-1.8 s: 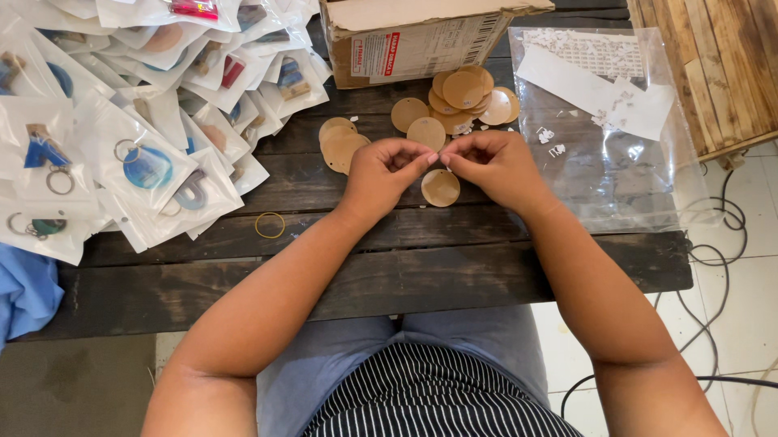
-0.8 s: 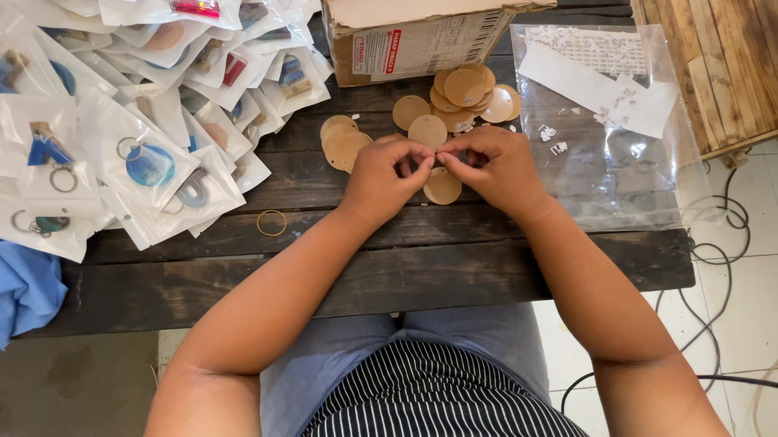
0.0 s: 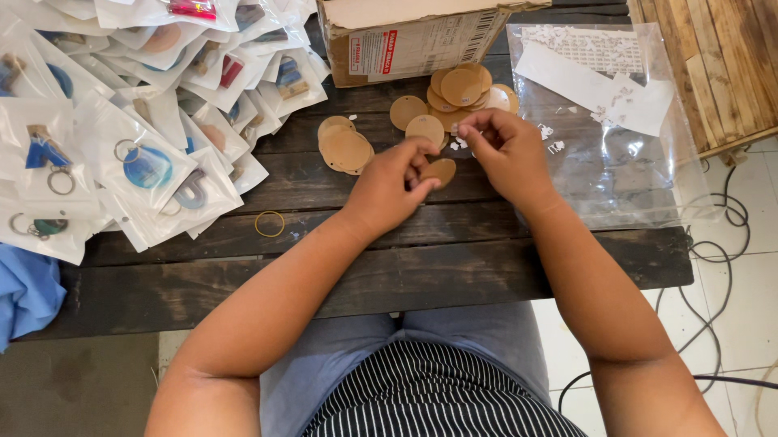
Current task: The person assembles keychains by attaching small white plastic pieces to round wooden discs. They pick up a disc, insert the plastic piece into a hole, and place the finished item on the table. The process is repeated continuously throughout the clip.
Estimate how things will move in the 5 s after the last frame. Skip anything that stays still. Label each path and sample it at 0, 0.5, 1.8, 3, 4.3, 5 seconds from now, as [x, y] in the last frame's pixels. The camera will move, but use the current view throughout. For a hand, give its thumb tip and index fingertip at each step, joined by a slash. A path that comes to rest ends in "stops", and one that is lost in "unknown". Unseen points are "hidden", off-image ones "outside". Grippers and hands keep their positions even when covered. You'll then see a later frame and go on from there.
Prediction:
round tan disc: [438, 174] [437, 160] [419, 142] [421, 143] [428, 141] [427, 148]
small white plastic piece: [459, 129] [453, 135] [429, 158] [428, 159] [432, 157] [431, 166]
left hand: [435, 183]/[435, 149] [427, 158]/[426, 150] [411, 140]/[411, 135] [414, 142]/[415, 137] [428, 157]/[427, 139] [430, 163]/[430, 149]
right hand: [464, 130]/[463, 127] [456, 133]/[453, 129] [436, 158]/[437, 152] [433, 161]/[437, 154] [442, 155]/[445, 138] [435, 168]/[432, 141]

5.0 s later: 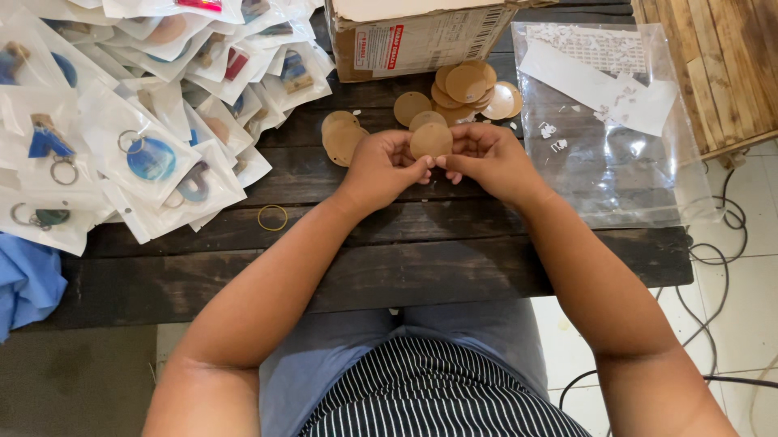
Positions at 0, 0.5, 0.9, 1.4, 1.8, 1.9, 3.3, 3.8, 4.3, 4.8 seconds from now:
round tan disc: [430, 143] [434, 143] [483, 91] [465, 83] stops
round tan disc: hidden hidden hidden hidden hidden hidden [451, 142] [446, 179] stops
small stack of tan discs: [346, 146] [346, 146] [346, 146] [356, 143] [347, 139] [344, 131] [387, 136] [393, 149] stops
small stack of tan discs: [340, 127] [340, 127] [344, 127] [348, 126] [343, 129] [349, 148] [335, 123] stops
left hand: [432, 158]/[433, 144] [431, 160]/[433, 143] [396, 128]/[376, 90] [376, 161]/[354, 112] [357, 151]/[348, 106] [353, 138]/[345, 100] [392, 121]/[388, 109] [400, 135]/[402, 120] [387, 132]/[391, 116] [393, 135]/[394, 113]
right hand: [438, 163]/[435, 137] [437, 163]/[436, 136] [482, 108]/[507, 84] [486, 106]/[498, 91] [486, 110]/[495, 93] [487, 110]/[495, 94] [465, 132]/[464, 109] [430, 163]/[426, 151] [447, 204]/[441, 149] [444, 199]/[443, 149]

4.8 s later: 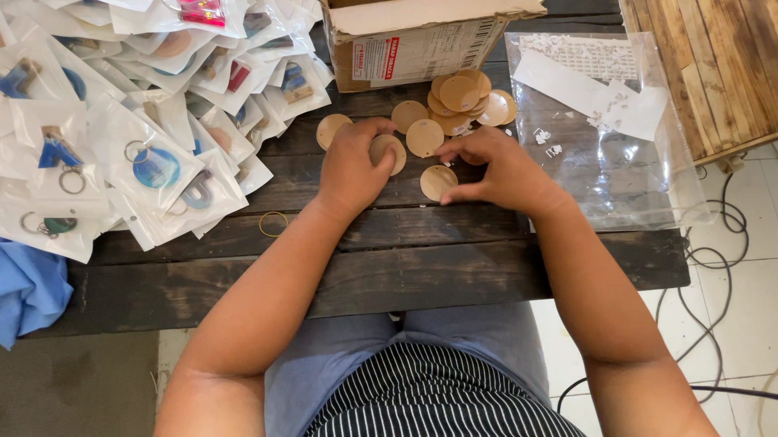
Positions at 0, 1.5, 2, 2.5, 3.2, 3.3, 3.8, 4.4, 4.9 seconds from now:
small white plastic piece: hidden hidden hidden [536, 129] [536, 128] [537, 126] [535, 124] [507, 113] [433, 148]
left hand: [389, 143]/[390, 123] [392, 145]/[393, 130] [390, 144]/[391, 129] [391, 145]/[393, 130] [392, 145]/[393, 131] [391, 143]/[394, 129] [392, 144]/[393, 129] [405, 145]/[410, 138] [428, 157]/[432, 149]
right hand: [440, 205]/[438, 156] [555, 131]/[554, 124] [553, 133]/[549, 125] [552, 136]/[548, 127] [548, 134]/[543, 128] [543, 131]/[542, 124] [544, 132]/[542, 123] [510, 129]/[509, 104] [443, 151]/[435, 135]

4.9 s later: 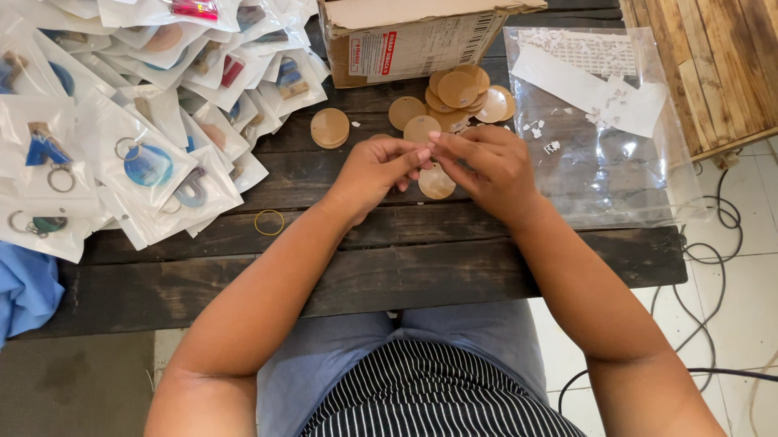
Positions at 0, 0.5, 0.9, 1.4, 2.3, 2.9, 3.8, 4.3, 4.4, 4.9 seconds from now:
small white plastic piece: [430, 144] [428, 148] [430, 154] [431, 156] [428, 170] [429, 171] [437, 158] [422, 149] stops
right hand: [440, 148]/[433, 132] [437, 148]/[438, 136] [434, 157]/[433, 148] [435, 156]/[431, 149] [438, 168]/[433, 158] [439, 169]/[435, 160] [439, 159]/[440, 154] [470, 145]/[470, 142] [472, 143]/[474, 142] [458, 146]/[454, 144]

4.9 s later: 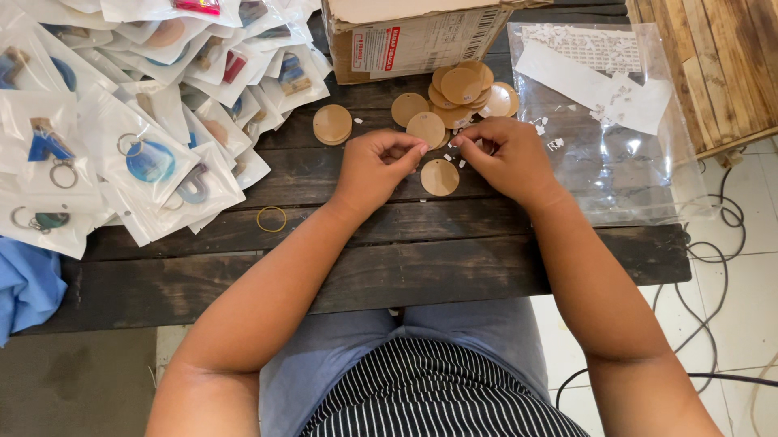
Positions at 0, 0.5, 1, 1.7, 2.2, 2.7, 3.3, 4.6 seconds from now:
round tan disc: [439, 177] [439, 177] [439, 177] [439, 177] [440, 177] [440, 160] [434, 151] [430, 148]
small white plastic piece: [425, 147] [435, 149] [435, 145] [431, 154] [463, 121] [463, 122] [438, 152] [432, 163]
left hand: [425, 148]/[425, 140] [427, 150]/[427, 139] [427, 151]/[429, 136] [427, 158]/[425, 157] [441, 198]/[430, 162] [432, 160]/[435, 153] [424, 148]/[429, 142] [421, 144]/[426, 138]
right hand: [461, 143]/[457, 141] [439, 156]/[442, 148] [438, 148]/[441, 141] [436, 156]/[439, 152] [468, 125]/[470, 118] [468, 123]/[469, 117] [445, 154]/[447, 147] [440, 166]/[441, 161]

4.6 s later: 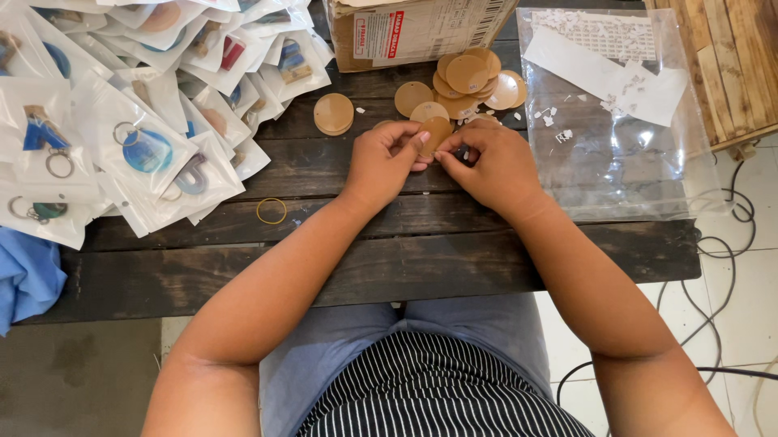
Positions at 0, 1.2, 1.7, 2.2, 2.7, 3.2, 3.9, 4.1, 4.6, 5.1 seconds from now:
round tan disc: [434, 138] [435, 139] [437, 137] [435, 136] [436, 136] [439, 126] [432, 123] [432, 123] [461, 99] [480, 64]
left hand: [424, 135]/[429, 128] [425, 135]/[429, 128] [435, 153]/[432, 129] [430, 155]/[430, 134] [433, 154]/[431, 133] [429, 148]/[430, 128] [426, 141]/[426, 131] [426, 141]/[426, 130] [402, 124]/[411, 106] [338, 97]/[323, 78]
right hand: [444, 157]/[445, 152] [441, 158]/[445, 151] [444, 157]/[457, 141] [439, 159]/[441, 130] [444, 154]/[437, 133] [448, 142]/[440, 122] [454, 129]/[450, 114] [454, 129]/[451, 114] [480, 102]/[491, 82] [487, 94]/[484, 89]

